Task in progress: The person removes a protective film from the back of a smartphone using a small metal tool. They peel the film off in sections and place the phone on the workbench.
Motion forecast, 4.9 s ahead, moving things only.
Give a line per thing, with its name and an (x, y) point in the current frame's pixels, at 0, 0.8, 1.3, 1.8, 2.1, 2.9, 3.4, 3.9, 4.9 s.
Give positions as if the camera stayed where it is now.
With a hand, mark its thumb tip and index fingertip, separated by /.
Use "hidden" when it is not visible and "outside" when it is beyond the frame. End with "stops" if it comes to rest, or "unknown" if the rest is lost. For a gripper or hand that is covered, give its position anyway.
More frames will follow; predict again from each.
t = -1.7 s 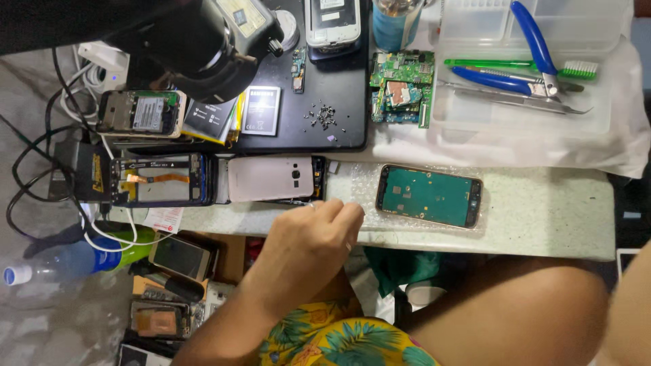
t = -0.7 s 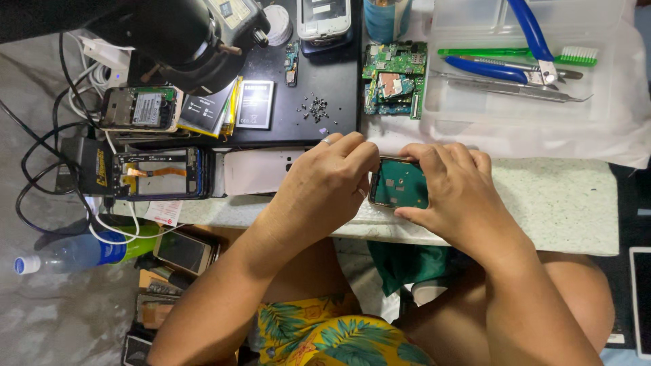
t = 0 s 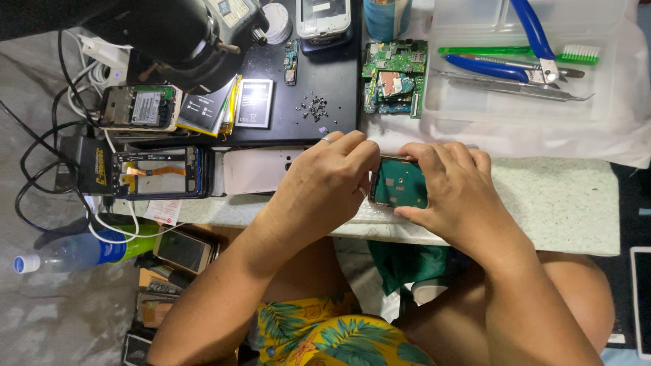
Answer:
left hand: (361, 176)/(370, 165) (368, 169)/(383, 167) (374, 159)/(384, 155) (384, 160)/(398, 148) (384, 149)/(393, 136) (385, 156)/(407, 136) (394, 150)/(389, 130) (380, 152)/(390, 128) (364, 152)/(361, 150)
right hand: (399, 214)/(406, 150) (399, 214)/(407, 150) (400, 214)/(406, 153) (403, 213)/(408, 151) (401, 216)/(409, 153) (399, 216)/(412, 147) (400, 216)/(408, 154) (396, 200)/(410, 151) (383, 164)/(388, 159)

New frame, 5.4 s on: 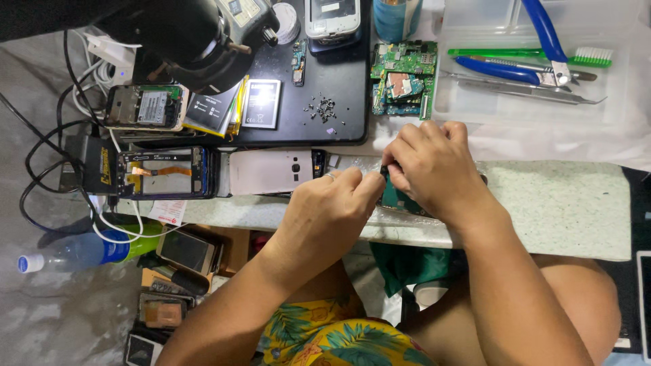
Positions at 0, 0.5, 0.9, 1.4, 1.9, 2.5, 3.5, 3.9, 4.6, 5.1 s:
left hand: (374, 193)/(374, 187) (367, 194)/(366, 194) (367, 196)/(366, 194) (368, 194)/(367, 194) (366, 205)/(369, 200) (365, 198)/(363, 198) (366, 196)/(362, 199) (368, 199)/(366, 203) (403, 204)/(404, 202) (390, 199)/(384, 200)
right hand: (389, 169)/(393, 161) (397, 163)/(397, 153) (389, 160)/(397, 154) (392, 162)/(394, 154) (343, 117)/(346, 109) (461, 219)/(474, 167) (464, 228)/(476, 167) (464, 227)/(473, 168) (463, 227)/(475, 170) (466, 227)/(480, 167)

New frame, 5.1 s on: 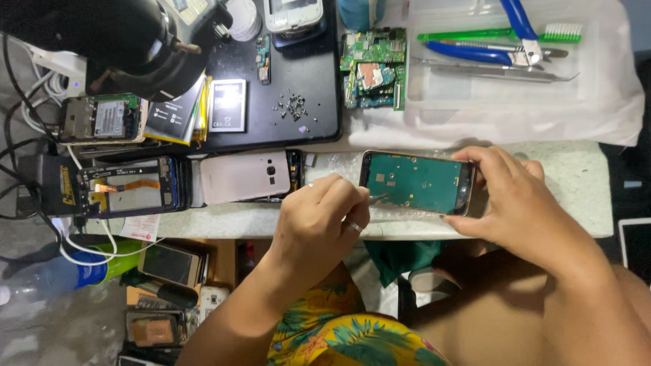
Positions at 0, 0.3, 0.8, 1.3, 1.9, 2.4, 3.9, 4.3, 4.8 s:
gold smartphone with exposed green circuit board: (416, 183) (416, 180) (414, 183) (412, 179) (414, 181) (415, 182) (415, 156) (414, 155) (412, 150)
small metal tool: (356, 225) (358, 227) (355, 216) (351, 204) (360, 205) (368, 206) (338, 210) stops
left hand: (364, 201)/(357, 202) (358, 203)/(355, 209) (365, 212)/(368, 213) (349, 201)/(342, 203) (372, 216)/(378, 211) (355, 216)/(355, 215) (335, 233)/(331, 239) (336, 232)/(330, 239) (331, 227)/(325, 233)
right hand: (448, 220)/(457, 158) (451, 221)/(458, 159) (446, 221)/(453, 159) (446, 221)/(454, 159) (449, 216)/(457, 158) (451, 219)/(458, 159) (464, 153)/(466, 136) (460, 150)/(462, 133) (453, 143)/(454, 124)

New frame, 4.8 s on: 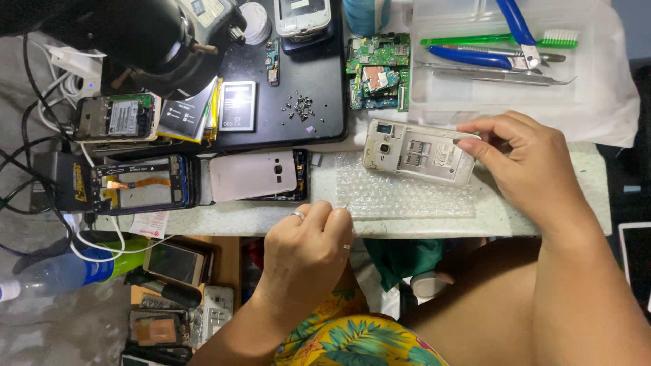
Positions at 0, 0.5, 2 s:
gold smartphone with exposed green circuit board: (420, 153) (422, 153) (401, 186)
small metal tool: (347, 208) hidden (467, 83)
left hand: (341, 227)/(336, 233) (340, 226)/(336, 233) (459, 84)/(445, 78)
right hand: (460, 145)/(461, 127) (463, 144)/(464, 128) (639, 86)/(612, 122)

